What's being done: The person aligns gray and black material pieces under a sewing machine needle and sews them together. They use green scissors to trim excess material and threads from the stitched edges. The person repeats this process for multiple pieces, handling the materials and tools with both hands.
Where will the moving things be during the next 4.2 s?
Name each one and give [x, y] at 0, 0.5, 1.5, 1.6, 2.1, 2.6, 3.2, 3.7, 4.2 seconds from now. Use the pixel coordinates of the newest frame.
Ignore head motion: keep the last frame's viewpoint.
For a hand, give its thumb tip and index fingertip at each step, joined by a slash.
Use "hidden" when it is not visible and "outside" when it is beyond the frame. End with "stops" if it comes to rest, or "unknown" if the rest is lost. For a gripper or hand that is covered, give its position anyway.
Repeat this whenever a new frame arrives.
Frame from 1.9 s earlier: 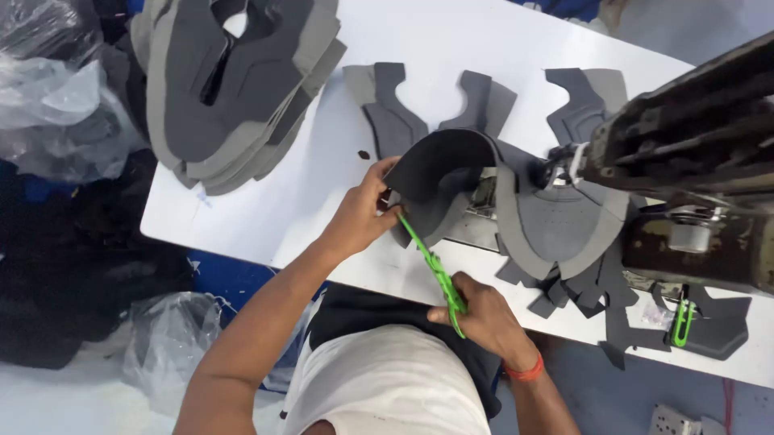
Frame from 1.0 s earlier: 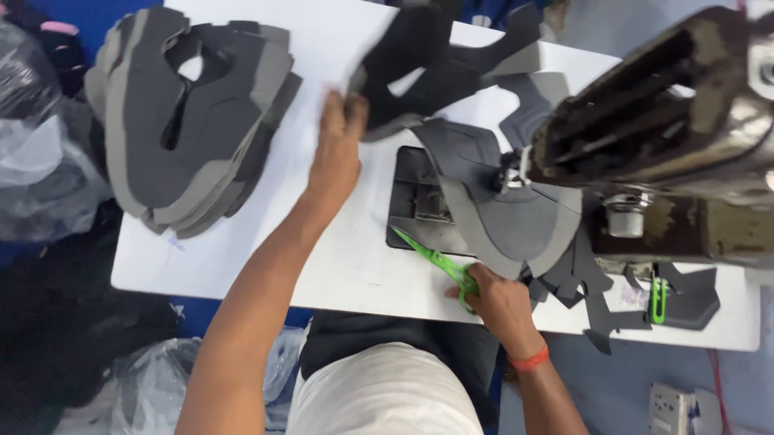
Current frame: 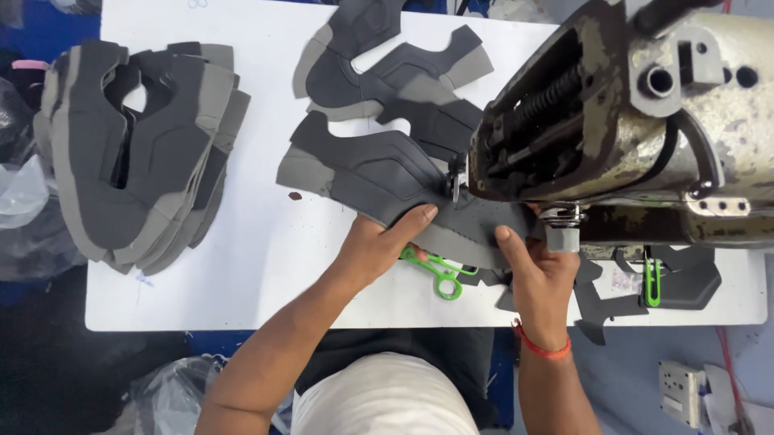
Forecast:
gray and black shoe upper: [441, 211] [430, 191] [406, 169] stops
gray and black shoe upper: [127, 169] [127, 169] [127, 169] [127, 169] [127, 169] [127, 169] [127, 169] [138, 155] [112, 151]
small black overlay piece: hidden hidden hidden hidden hidden [479, 228] [457, 262] [402, 261] [392, 258]
left hand: [430, 212]/[436, 210] [431, 204]/[439, 205] [426, 215]/[423, 197] [416, 257]/[412, 240] [404, 301]/[402, 295] [400, 302]/[399, 296] [300, 201]/[343, 205] [116, 157]/[91, 155] [115, 174]/[28, 179]
right hand: [501, 229]/[516, 206] [507, 206]/[512, 198] [552, 255]/[548, 246] [574, 274]/[573, 262] [527, 279]/[537, 268] [476, 238]/[485, 221] [471, 277]/[469, 263] [409, 299]/[403, 282] [410, 295]/[402, 286]

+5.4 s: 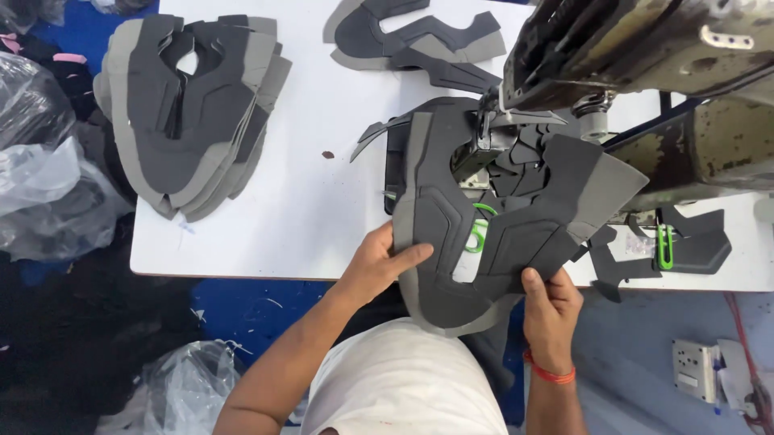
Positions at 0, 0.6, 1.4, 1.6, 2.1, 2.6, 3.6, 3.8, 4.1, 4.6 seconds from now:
gray and black shoe upper: [484, 242] [478, 248] [453, 247] [457, 248] [455, 247] [461, 249] [460, 261] [460, 259] [460, 262] [471, 258]
small black overlay piece: hidden hidden [468, 258] [430, 232] [423, 231] [422, 233] [412, 243] [413, 243] [414, 246] [414, 231]
left hand: [429, 248]/[431, 229] [422, 237]/[419, 206] [421, 251]/[428, 235] [413, 245]/[424, 245] [426, 253]/[428, 240] [424, 257]/[427, 238] [416, 267]/[417, 248] [419, 271]/[420, 248] [430, 281]/[432, 270] [435, 268]/[435, 262]
right hand: [532, 270]/[530, 258] [523, 269]/[520, 256] [483, 277]/[486, 251] [445, 272]/[445, 245] [435, 274]/[434, 248] [474, 257]/[472, 234] [449, 283]/[456, 239] [451, 282]/[459, 240] [453, 285]/[463, 241] [522, 273]/[534, 239]

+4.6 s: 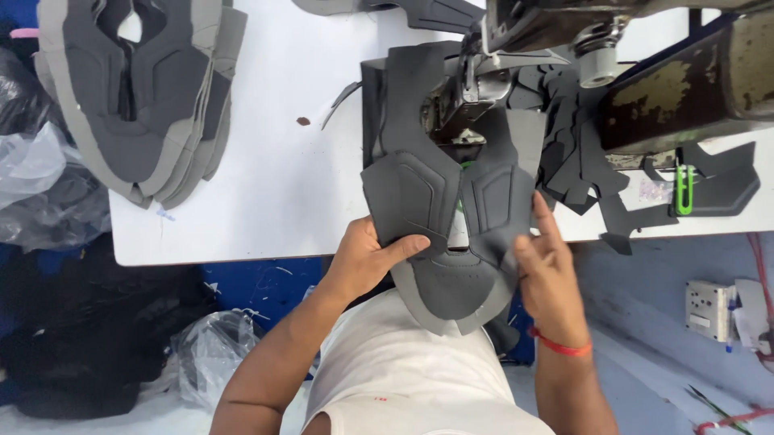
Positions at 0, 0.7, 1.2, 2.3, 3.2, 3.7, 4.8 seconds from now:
small black overlay piece: [397, 203] [385, 190] [383, 191] [402, 201] [419, 210] [427, 212] [438, 217]
left hand: [422, 242]/[423, 235] [418, 229]/[413, 212] [418, 229]/[416, 216] [438, 240]/[437, 225] [441, 252]/[440, 231] [428, 227]/[432, 213] [416, 188]/[409, 199]
right hand: [520, 237]/[534, 197] [506, 237]/[558, 192] [511, 236]/[556, 191] [514, 229]/[534, 187] [463, 248]/[469, 219] [474, 253]/[489, 206] [476, 254]/[494, 191]

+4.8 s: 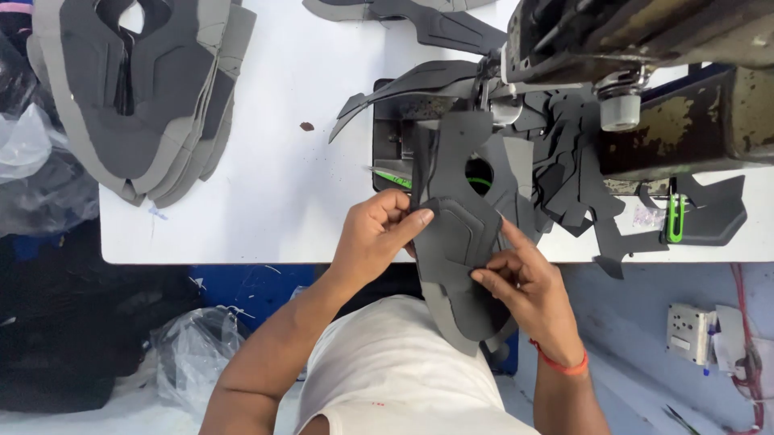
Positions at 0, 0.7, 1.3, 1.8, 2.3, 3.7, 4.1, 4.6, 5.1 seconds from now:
gray and black shoe upper: [478, 248] [495, 238] [503, 228] [495, 232] [495, 230] [501, 202] [496, 193] [492, 184] [486, 187]
small black overlay piece: [445, 242] [459, 247] [461, 244] [457, 239] [461, 235] [475, 183] [467, 170] [462, 155] [462, 150]
left hand: [427, 214]/[417, 224] [451, 208]/[435, 219] [449, 197]/[439, 210] [444, 194]/[438, 204] [450, 191]/[440, 201] [462, 134]/[446, 151] [463, 118]/[447, 131] [458, 102]/[452, 112] [465, 154]/[444, 128]
right hand: [479, 278]/[500, 218] [495, 287]/[520, 233] [500, 292]/[524, 232] [498, 289]/[519, 230] [501, 280]/[523, 220] [516, 226]/[535, 165] [501, 218]/[525, 155] [499, 201]/[531, 140] [495, 200]/[529, 140]

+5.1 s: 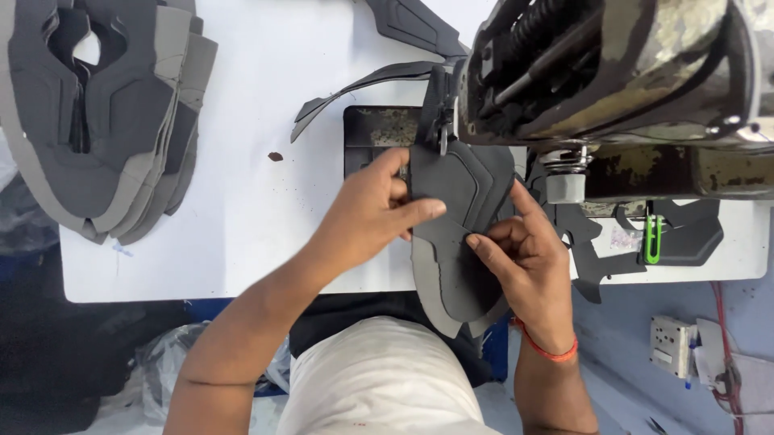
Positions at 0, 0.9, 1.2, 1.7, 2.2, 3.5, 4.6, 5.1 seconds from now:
gray and black shoe upper: [466, 230] [467, 241] [460, 242] [473, 226] [479, 202] [419, 191] [415, 174] [419, 167]
small black overlay piece: [440, 191] [437, 198] [435, 202] [442, 187] [443, 153] [424, 151] [423, 115] [430, 90]
left hand: [441, 202]/[422, 168] [444, 228]/[415, 157] [431, 233]/[396, 156] [441, 205]/[412, 134] [447, 167]/[414, 102] [435, 181]/[435, 108] [432, 152]/[458, 85] [437, 132]/[459, 69]
right hand: [475, 240]/[510, 179] [478, 246]/[497, 197] [476, 250]/[508, 189] [487, 226]/[515, 165] [490, 189]/[496, 196] [455, 182]/[474, 142] [484, 147]/[482, 150] [467, 246]/[402, 291]

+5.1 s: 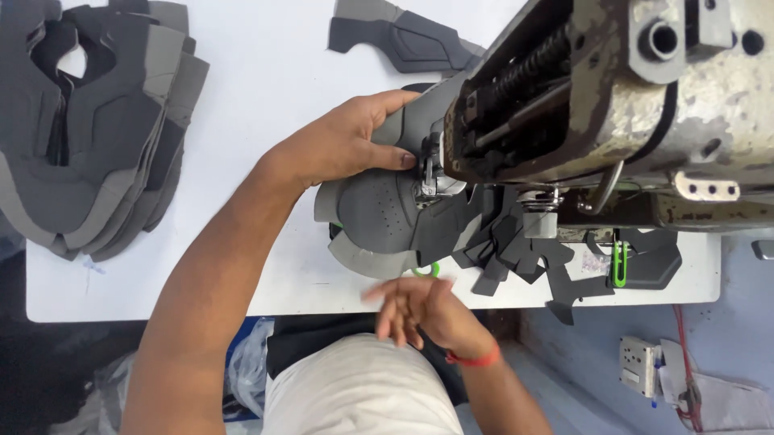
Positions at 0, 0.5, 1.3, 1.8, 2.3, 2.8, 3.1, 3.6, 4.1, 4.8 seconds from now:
green scissors: [426, 269] [426, 269] [426, 269] [426, 269] [426, 269] [426, 269] [388, 252] [385, 276] [339, 315] [279, 319]
gray and black shoe upper: [417, 42] [417, 42] [417, 42] [417, 42] [417, 42] [417, 42] [417, 42] [332, 96] [206, 226] [182, 234]
gray and black shoe upper: [399, 199] [411, 204] [433, 222] [442, 213] [439, 203] [444, 199] [453, 190] [459, 177] [457, 181] [468, 177]
small black overlay piece: [409, 127] [413, 127] [379, 145] [367, 150] [359, 152] [360, 148] [369, 141] [383, 135] hidden hidden
left hand: [416, 168]/[437, 107] [417, 169]/[436, 110] [413, 192]/[398, 144] [409, 196]/[386, 162] [413, 196]/[382, 164] [393, 194]/[375, 166] [349, 129]/[304, 86] [342, 127]/[333, 118] [288, 241]/[259, 188] [280, 250]/[253, 196]
right hand: [446, 277]/[382, 320] [421, 251]/[407, 256] [490, 230]/[487, 231] [466, 234]/[478, 212] [478, 210]/[488, 198] [489, 221]/[497, 198] [432, 268]/[436, 253] [430, 297]/[423, 285] [377, 341]/[398, 317] [322, 331]/[359, 299]

